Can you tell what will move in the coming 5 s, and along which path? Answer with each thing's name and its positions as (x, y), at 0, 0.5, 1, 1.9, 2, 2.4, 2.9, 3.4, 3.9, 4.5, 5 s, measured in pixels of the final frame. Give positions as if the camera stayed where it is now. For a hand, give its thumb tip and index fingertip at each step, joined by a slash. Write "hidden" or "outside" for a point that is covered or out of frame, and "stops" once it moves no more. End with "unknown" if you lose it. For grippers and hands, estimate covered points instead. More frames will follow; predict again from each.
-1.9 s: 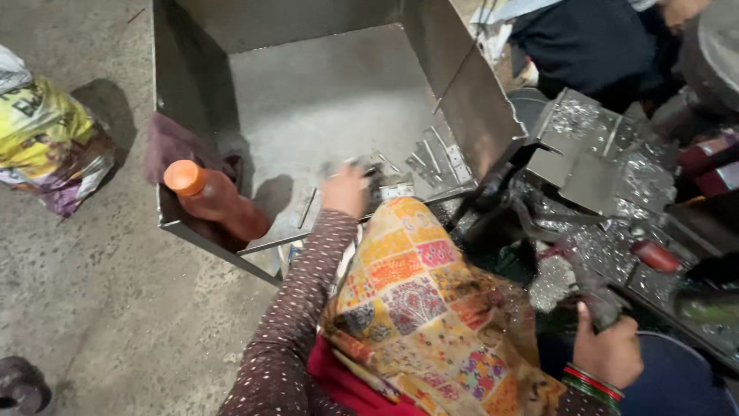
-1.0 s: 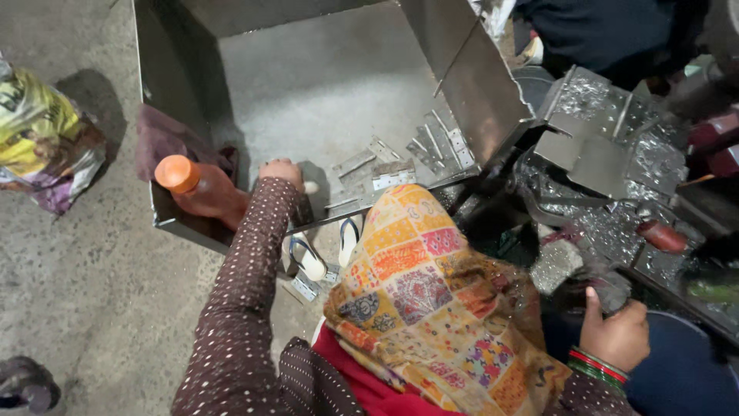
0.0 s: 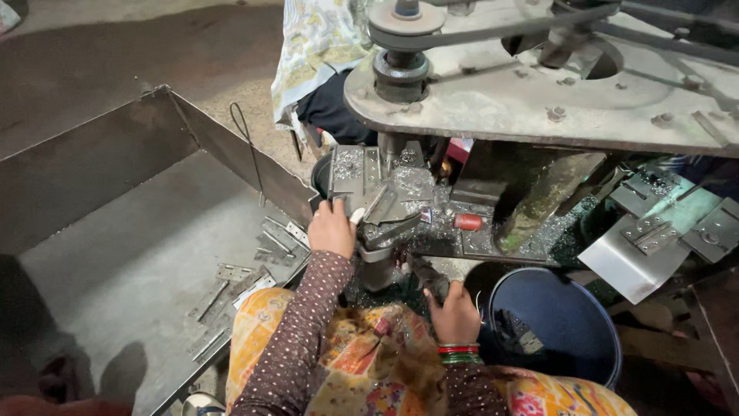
cloth-wrapped machine lever: (434, 281) (435, 280) (438, 284) (442, 294) (445, 292) (440, 295) (438, 298) (434, 275) (437, 276) (435, 277) (436, 295)
steel hinge: (374, 203) (377, 180) (375, 171) (375, 156) (374, 162) (376, 162) (375, 157) (378, 196) (376, 174) (381, 189) (382, 175)
left hand: (352, 224)/(337, 204) (385, 225)/(381, 215) (385, 213)/(380, 207) (381, 202)/(380, 199) (382, 206)/(382, 203) (383, 195)/(384, 192) (384, 190)/(383, 187) (388, 220)/(384, 211) (375, 198)/(374, 188) (387, 217)/(380, 199) (383, 205)/(382, 191)
right hand: (427, 290)/(452, 287) (427, 290)/(452, 289) (430, 303)/(455, 296) (446, 319)/(461, 304) (448, 313)/(464, 295) (441, 326)/(461, 308) (438, 321)/(459, 299) (446, 295)/(453, 278) (443, 294)/(452, 285) (440, 297)/(453, 285) (433, 324)/(459, 303)

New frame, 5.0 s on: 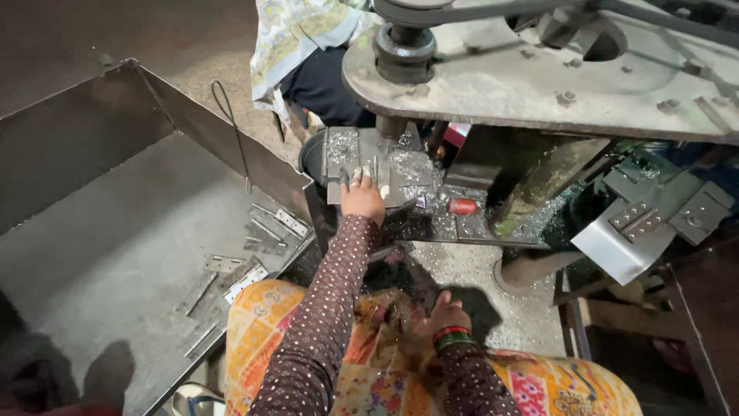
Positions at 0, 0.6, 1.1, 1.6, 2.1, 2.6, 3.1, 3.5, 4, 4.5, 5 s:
cloth-wrapped machine lever: (427, 289) (429, 286) (432, 299) (435, 290) (434, 279) (438, 272) (436, 296) (439, 279) (447, 275) (443, 272) (434, 283)
steel hinge: (375, 169) (372, 159) (375, 163) (374, 156) (374, 158) (375, 154) (374, 149) hidden hidden hidden hidden
shiny steel hinge: (245, 281) (245, 281) (245, 281) (245, 281) (245, 281) (245, 281) (245, 281) (245, 281) (245, 281) (237, 278) (295, 187)
left hand: (375, 199)/(374, 185) (374, 198)/(373, 190) (376, 189)/(375, 182) (379, 187)/(377, 181) (379, 191)/(377, 187) (377, 180)/(377, 179) (374, 185)/(373, 180) (270, 235)/(264, 231) (232, 300)/(229, 278) (237, 288)/(234, 277) (293, 214)/(297, 198)
right hand: (425, 319)/(451, 297) (443, 316)/(452, 298) (438, 304)/(450, 302) (437, 314)/(457, 290) (432, 308)/(458, 289) (434, 304)/(461, 283) (433, 325)/(456, 310) (435, 305)/(459, 296) (443, 293)/(470, 288) (439, 290)/(465, 283) (432, 299)/(452, 291)

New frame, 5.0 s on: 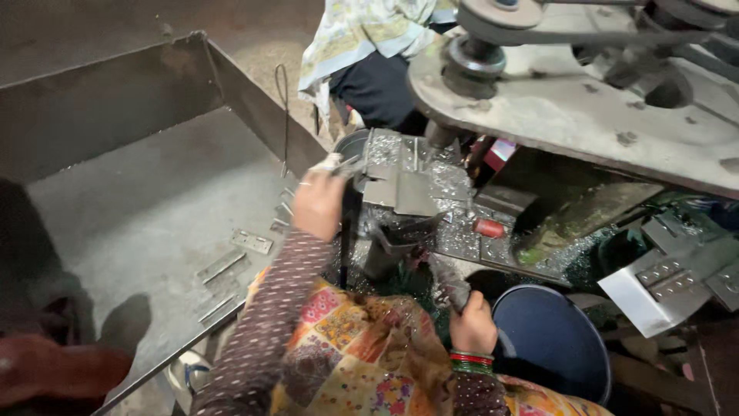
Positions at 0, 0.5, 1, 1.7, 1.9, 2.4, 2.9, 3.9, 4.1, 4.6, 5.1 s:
cloth-wrapped machine lever: (455, 287) (455, 288) (457, 287) (456, 280) (448, 301) (454, 295) (455, 276) (454, 291) stops
shiny steel hinge: (344, 168) (408, 187) (413, 157) (416, 153) (418, 148) (418, 153) (414, 156) (413, 156) (410, 180) (411, 181) (393, 179)
left hand: (334, 194)/(340, 179) (408, 224)/(404, 203) (412, 202)/(409, 194) (415, 197)/(413, 189) (421, 186)/(419, 179) (415, 186)/(414, 181) (411, 188)/(410, 186) (411, 187)/(412, 183) (413, 216)/(412, 210) (408, 195)/(411, 182) (398, 203)/(388, 179)
right hand: (450, 301)/(472, 297) (448, 300)/(470, 296) (449, 300)/(471, 296) (446, 314)/(475, 293) (442, 324)/(469, 303) (446, 320)/(477, 296) (456, 297)/(479, 289) (450, 316)/(472, 304) (458, 304)/(474, 291) (445, 302)/(469, 298) (451, 305)/(474, 293)

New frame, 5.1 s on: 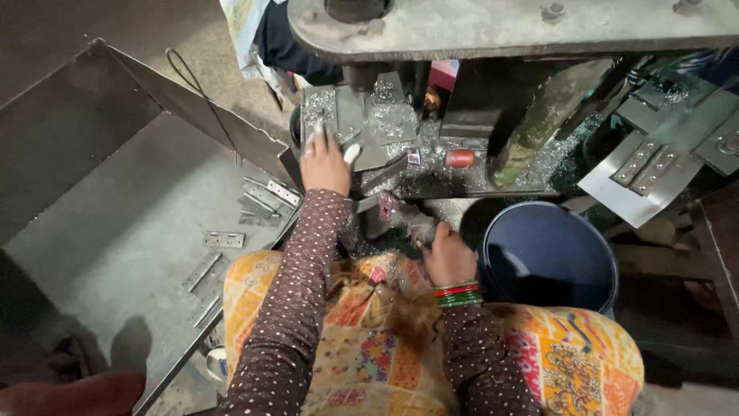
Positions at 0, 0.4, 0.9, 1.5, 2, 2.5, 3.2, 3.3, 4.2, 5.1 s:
cloth-wrapped machine lever: (424, 228) (423, 227) (425, 230) (427, 242) (428, 234) (427, 233) (427, 230) (429, 238) (431, 246) (433, 228)
shiny steel hinge: (333, 136) (342, 144) (350, 136) (337, 103) (346, 111) (354, 126) (360, 126) (359, 124) (357, 112) (347, 111)
left hand: (346, 160)/(330, 138) (365, 162)/(345, 139) (362, 156)/(357, 144) (338, 139)/(333, 135) (343, 131)/(337, 124) (358, 164)/(357, 158) (363, 150)/(363, 147) (362, 149)/(361, 146) (359, 145)/(360, 143) (247, 168)/(238, 155)
right hand: (424, 246)/(443, 228) (424, 246)/(442, 228) (421, 244)/(443, 228) (425, 267)/(448, 237) (427, 250)/(445, 237) (434, 251)/(444, 240) (439, 247)/(448, 236) (434, 257)/(448, 239) (428, 273)/(454, 236) (430, 243)/(454, 231)

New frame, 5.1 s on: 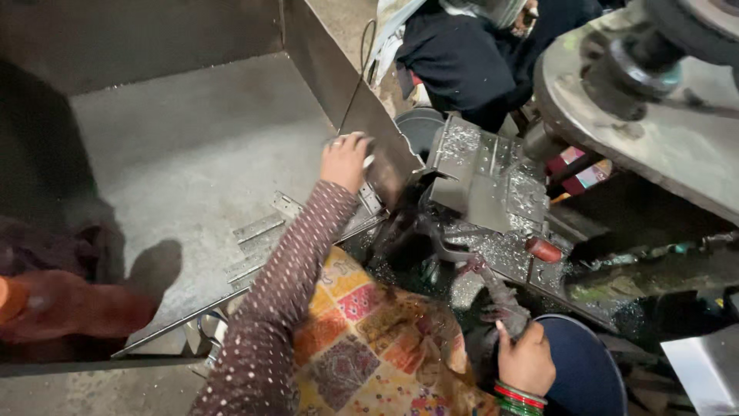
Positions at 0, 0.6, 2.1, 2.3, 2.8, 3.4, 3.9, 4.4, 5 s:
cloth-wrapped machine lever: (510, 312) (513, 313) (509, 316) (509, 314) (492, 316) (493, 316) (484, 325) (485, 319) (501, 314)
steel hinge: (369, 199) (335, 213) (493, 178) (498, 173) (501, 168) (504, 158) (495, 167) (505, 152) (503, 223)
steel hinge: (289, 208) (299, 198) (315, 223) stops
left hand: (372, 159)/(371, 143) (316, 214)/(324, 207) (481, 214)/(476, 200) (483, 211)/(480, 197) (483, 212)/(485, 198) (485, 207)/(481, 198) (479, 199)/(478, 197) (490, 188)/(489, 182) (491, 234)/(494, 223)
right hand: (500, 324)/(532, 327) (502, 323)/(532, 332) (497, 324)/(526, 328) (497, 323)/(524, 329) (479, 335)/(509, 328) (483, 342)/(513, 326) (471, 351)/(505, 337) (476, 346)/(500, 341) (494, 332)/(516, 332)

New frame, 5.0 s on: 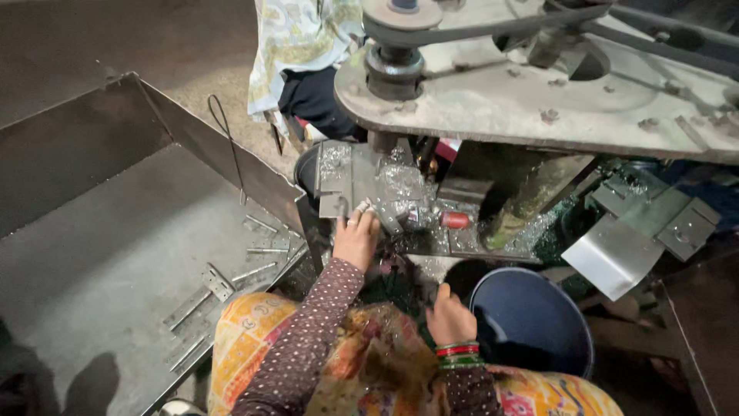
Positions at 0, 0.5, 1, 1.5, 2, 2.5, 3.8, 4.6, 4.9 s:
cloth-wrapped machine lever: (427, 289) (426, 290) (429, 290) (426, 303) (426, 299) (430, 293) (440, 305) (440, 292) (438, 288)
steel hinge: (379, 213) (362, 192) (369, 189) (369, 184) (372, 170) (373, 165) (378, 160) (374, 166) (374, 166)
steel hinge: (217, 282) (217, 282) (217, 282) (217, 282) (217, 282) (217, 282) (217, 282) (237, 281) (252, 273)
left hand: (374, 225)/(372, 216) (369, 212)/(365, 200) (372, 214)/(369, 205) (371, 208)/(369, 199) (374, 204)/(372, 200) (372, 194)/(372, 194) (376, 208)/(376, 203) (255, 288)/(254, 266) (247, 287)/(242, 272)
right hand: (428, 307)/(444, 298) (427, 307)/(446, 291) (428, 308)/(447, 297) (424, 331)/(448, 303) (431, 332)/(447, 315) (432, 321)/(449, 299) (430, 324)/(454, 309) (435, 306)/(464, 301) (432, 303)/(462, 296)

